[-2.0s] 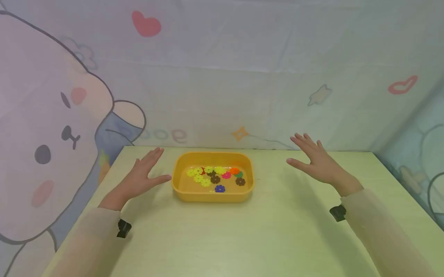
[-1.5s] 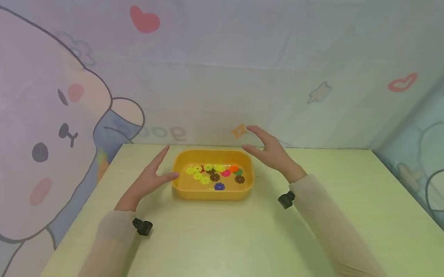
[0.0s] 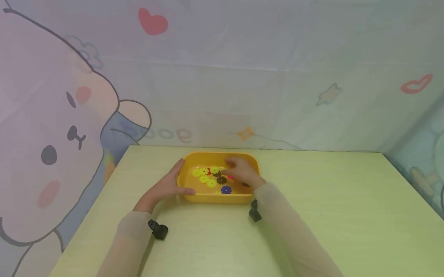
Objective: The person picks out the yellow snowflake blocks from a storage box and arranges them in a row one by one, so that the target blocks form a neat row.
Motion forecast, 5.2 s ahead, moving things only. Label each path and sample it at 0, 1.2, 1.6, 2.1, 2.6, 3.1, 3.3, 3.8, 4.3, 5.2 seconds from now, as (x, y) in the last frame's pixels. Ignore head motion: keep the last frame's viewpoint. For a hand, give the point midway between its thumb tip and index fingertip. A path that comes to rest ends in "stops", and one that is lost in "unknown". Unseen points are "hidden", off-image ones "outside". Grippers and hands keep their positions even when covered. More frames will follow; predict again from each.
yellow snowflake block: (225, 171) (225, 171) (225, 171) (222, 171) (223, 170) (226, 162) (233, 156) (257, 147) (270, 157) (268, 172)
right hand: (221, 164) (221, 168) (221, 169) (223, 173) (221, 171) (224, 161) (230, 156) (253, 149) (265, 157) (264, 170)

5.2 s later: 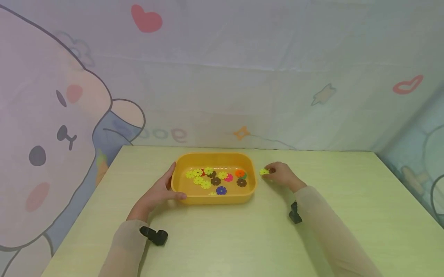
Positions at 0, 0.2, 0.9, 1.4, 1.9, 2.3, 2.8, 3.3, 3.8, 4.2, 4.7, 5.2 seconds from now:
yellow snowflake block: (223, 175) (223, 175) (223, 175) (223, 175) (223, 175) (223, 175) (223, 175) (222, 174) (221, 174) (222, 173) (235, 156) (266, 156)
right hand: (260, 170) (260, 171) (260, 169) (252, 149) (230, 155) (222, 161) (219, 167) (220, 172) (220, 173) (220, 170) (231, 157) (260, 155)

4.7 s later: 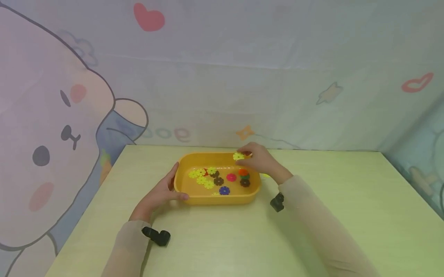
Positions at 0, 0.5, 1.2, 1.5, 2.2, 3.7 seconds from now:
yellow snowflake block: (239, 156) (270, 156) (279, 168) (279, 170) (278, 173) (278, 174)
right hand: (234, 156) (264, 155) (273, 166) (273, 168) (272, 170) (220, 156)

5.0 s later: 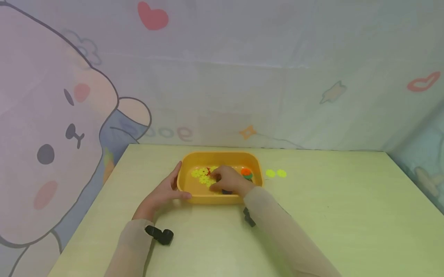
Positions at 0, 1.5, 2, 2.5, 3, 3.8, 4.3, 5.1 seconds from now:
yellow snowflake block: (211, 183) (211, 184) (210, 180) (225, 165) (266, 158) (295, 166) (294, 170) (293, 173)
right hand: (209, 181) (208, 183) (209, 179) (223, 164) (261, 157) (288, 165) (287, 168) (286, 171)

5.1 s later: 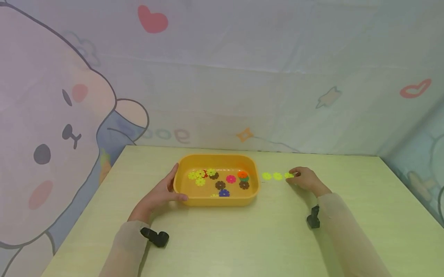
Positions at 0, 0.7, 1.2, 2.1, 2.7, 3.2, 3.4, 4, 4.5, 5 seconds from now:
right hand: (282, 174) (281, 158) (257, 146) (211, 156) (206, 164) (209, 167) (209, 168) (208, 172) (208, 173) (209, 167)

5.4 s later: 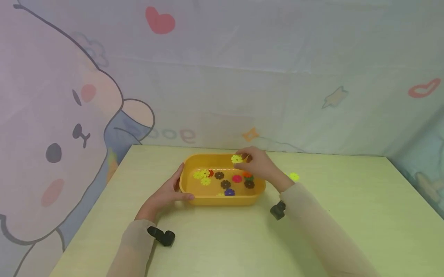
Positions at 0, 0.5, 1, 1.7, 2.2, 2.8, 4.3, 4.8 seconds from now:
yellow snowflake block: (237, 158) (276, 159) (301, 165) (307, 174) (305, 176) stops
right hand: (233, 159) (270, 160) (292, 164) (299, 173) (297, 174) (298, 168) (214, 158) (204, 168)

